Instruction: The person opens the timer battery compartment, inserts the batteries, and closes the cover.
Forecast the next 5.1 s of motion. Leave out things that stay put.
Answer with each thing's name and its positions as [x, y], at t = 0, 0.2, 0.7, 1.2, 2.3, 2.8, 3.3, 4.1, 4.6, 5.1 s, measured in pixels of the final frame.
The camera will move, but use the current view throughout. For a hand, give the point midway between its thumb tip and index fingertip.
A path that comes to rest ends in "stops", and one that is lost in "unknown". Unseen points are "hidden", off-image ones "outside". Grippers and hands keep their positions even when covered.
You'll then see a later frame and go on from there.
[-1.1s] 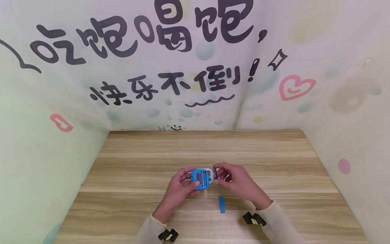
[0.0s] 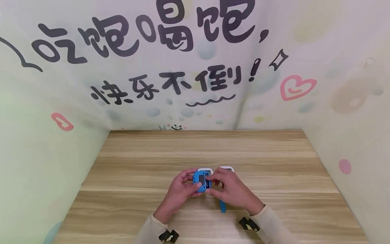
blue battery cover: [223, 206] [223, 206] [223, 206] [223, 206] [223, 206] [223, 206] [223, 205] [223, 205] [220, 199] [213, 188]
right hand: [205, 185] [204, 184] [204, 177] [205, 177] [207, 176] [217, 190] [220, 204] [221, 207] [218, 196] [211, 184]

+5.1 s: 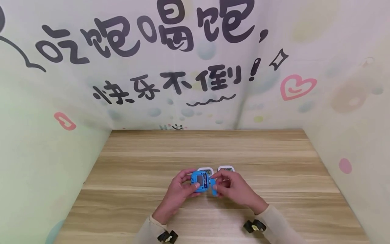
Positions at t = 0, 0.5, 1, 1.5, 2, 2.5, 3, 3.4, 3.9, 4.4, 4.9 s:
blue digital timer: [200, 181] [204, 183] [204, 183] [204, 183] [203, 183] [204, 184] [204, 183] [200, 176] [202, 171] [196, 174] [187, 175]
blue battery cover: [213, 187] [212, 183] [210, 183] [210, 183] [209, 183] [210, 183] [209, 183] [205, 176] hidden hidden hidden
left hand: [198, 177] [200, 178] [201, 179] [201, 178] [200, 179] [201, 179] [202, 179] [196, 173] [196, 170] [191, 174] [186, 174]
right hand: [211, 183] [209, 178] [208, 178] [208, 180] [208, 182] [208, 182] [208, 183] [204, 180] [205, 175] [197, 178] [187, 175]

